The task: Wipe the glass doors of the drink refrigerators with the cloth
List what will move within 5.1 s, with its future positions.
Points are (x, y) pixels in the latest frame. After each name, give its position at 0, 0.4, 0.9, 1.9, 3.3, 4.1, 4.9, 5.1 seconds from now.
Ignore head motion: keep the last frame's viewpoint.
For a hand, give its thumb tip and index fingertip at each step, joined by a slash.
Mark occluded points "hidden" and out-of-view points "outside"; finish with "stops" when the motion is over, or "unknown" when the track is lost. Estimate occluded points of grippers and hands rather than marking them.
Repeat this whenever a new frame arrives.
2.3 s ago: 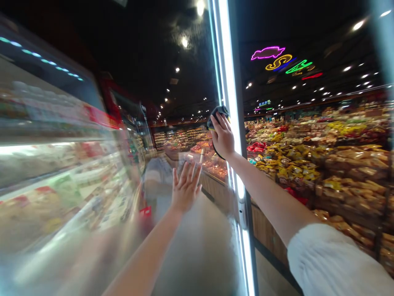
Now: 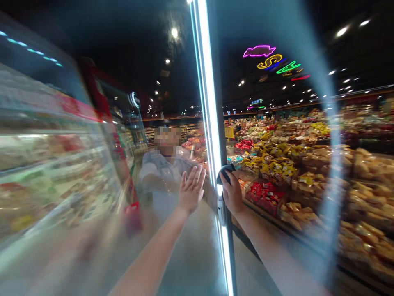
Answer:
grey and yellow cleaning cloth: (226, 173) (224, 137) (218, 94) (224, 142) (213, 176) (210, 194) (204, 196) (183, 203)
left hand: (202, 189)/(204, 170) (210, 167)/(215, 149) (214, 148)/(216, 131) (217, 169)/(214, 150) (198, 202)/(198, 184) (180, 222)/(181, 203) (161, 232)/(165, 212) (157, 235)/(161, 214)
right hand: (224, 182)/(218, 171) (222, 147)/(216, 136) (215, 99)/(208, 88) (223, 151)/(215, 141) (212, 184)/(206, 173) (206, 199)/(210, 184) (193, 201)/(190, 187) (177, 210)/(172, 198)

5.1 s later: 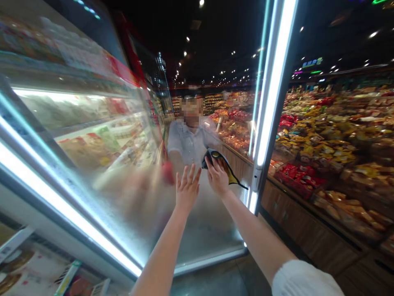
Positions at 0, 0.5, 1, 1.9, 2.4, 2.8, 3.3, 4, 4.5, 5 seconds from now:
grey and yellow cleaning cloth: (218, 164) (211, 176) (198, 183) (173, 184) (161, 184) (155, 180) (137, 181) (116, 183) (100, 178) (109, 187)
left hand: (196, 185)/(200, 169) (181, 189)/(186, 174) (163, 197)/(166, 181) (142, 205)/(148, 189) (133, 209)/(140, 192) (116, 212)/(120, 195) (107, 218)/(109, 200) (94, 225)/(98, 206) (86, 229)/(86, 210) (75, 238)/(77, 218)
right hand: (212, 170)/(208, 158) (205, 180)/(198, 171) (193, 187)/(185, 177) (165, 189)/(157, 179) (153, 192)/(147, 181) (143, 187)/(141, 173) (126, 193)/(120, 182) (107, 194)/(94, 185) (90, 190)/(77, 180) (98, 200)/(84, 192)

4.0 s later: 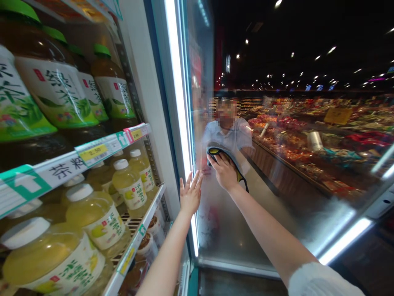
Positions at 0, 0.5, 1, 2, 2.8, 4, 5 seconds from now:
grey and yellow cleaning cloth: (223, 160) (214, 152) (215, 161) (195, 132) (186, 67) (193, 127) (195, 130)
left hand: (198, 189)/(203, 175) (193, 191)/(195, 175) (187, 195)/(189, 179) (185, 183)/(184, 166) (186, 167)/(183, 149) (188, 174)/(182, 157) (188, 173)/(181, 156)
right hand: (215, 167)/(206, 157) (206, 160)/(198, 149) (205, 169)/(197, 160) (185, 143)/(172, 139) (176, 81)/(159, 71) (186, 140)/(171, 138) (184, 143)/(171, 139)

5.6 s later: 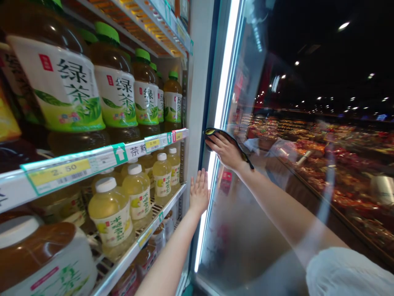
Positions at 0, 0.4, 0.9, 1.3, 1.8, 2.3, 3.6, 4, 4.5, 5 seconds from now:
grey and yellow cleaning cloth: (227, 141) (219, 182) (226, 130) (230, 134) (227, 130) (244, 147) (253, 143) (310, 157) (339, 168) (364, 185)
left hand: (209, 189)/(207, 172) (208, 205)/(205, 188) (205, 178)/(204, 158) (200, 170)/(198, 152) (203, 163)/(202, 148) (208, 160)/(204, 146) (211, 160)/(210, 143) (242, 164)/(248, 148) (265, 173)/(273, 154) (269, 176)/(272, 155)
right hand: (216, 152)/(205, 144) (211, 186)/(201, 184) (215, 140)/(202, 132) (220, 143)/(207, 135) (214, 134)/(201, 131) (231, 149)/(224, 142) (239, 155)/(233, 144) (286, 161)/(288, 148) (308, 167)/(308, 152) (328, 179)/(328, 160)

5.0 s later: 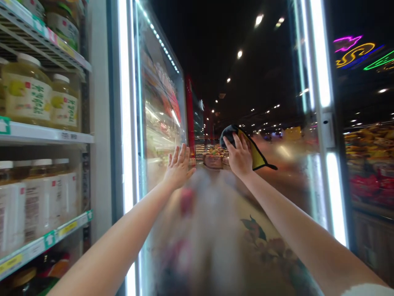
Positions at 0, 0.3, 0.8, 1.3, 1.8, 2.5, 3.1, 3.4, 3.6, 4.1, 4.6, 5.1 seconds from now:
grey and yellow cleaning cloth: (242, 146) (241, 139) (273, 138) (289, 142) (301, 143) (306, 129) (309, 143) (308, 159) (296, 156) (275, 161) (264, 168) (241, 174)
left hand: (194, 168)/(188, 148) (208, 166)/(206, 146) (230, 164)/(230, 146) (231, 163)/(231, 144) (260, 166)/(265, 149) (260, 166)/(265, 149) (260, 168)/(265, 151) (259, 170)/(262, 152) (258, 173)/(262, 155) (240, 181)/(245, 165) (224, 186)/(230, 171) (211, 190)/(213, 170)
right hand: (227, 151)/(220, 137) (236, 146)/(228, 135) (257, 143)/(255, 132) (271, 142)/(271, 130) (286, 143)/(286, 130) (291, 130)/(296, 118) (294, 146)/(297, 133) (295, 160)/(297, 146) (284, 161)/(283, 148) (266, 165)/(260, 156) (253, 173)/(249, 162) (233, 178)/(225, 168)

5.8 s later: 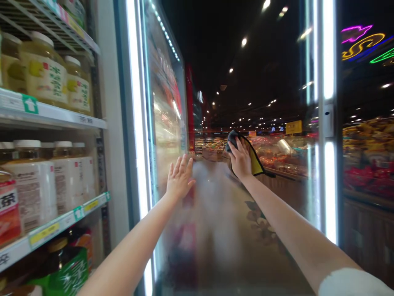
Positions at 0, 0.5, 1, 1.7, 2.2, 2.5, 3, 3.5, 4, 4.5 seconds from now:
grey and yellow cleaning cloth: (244, 152) (233, 155) (216, 156) (185, 157) (171, 164) (171, 149) (169, 157) (173, 173) (178, 171) (187, 171)
left hand: (192, 180)/(192, 160) (186, 181)/(189, 162) (178, 186)/(180, 167) unknown
right hand: (230, 154)/(226, 143) (220, 157)/(214, 147) (205, 160)/(198, 151) (177, 164)/(170, 157) (165, 169)/(155, 163) (162, 156)/(154, 148) (159, 166)/(150, 162) (163, 184)/(153, 182) (172, 182)/(162, 175) (179, 181)/(171, 171)

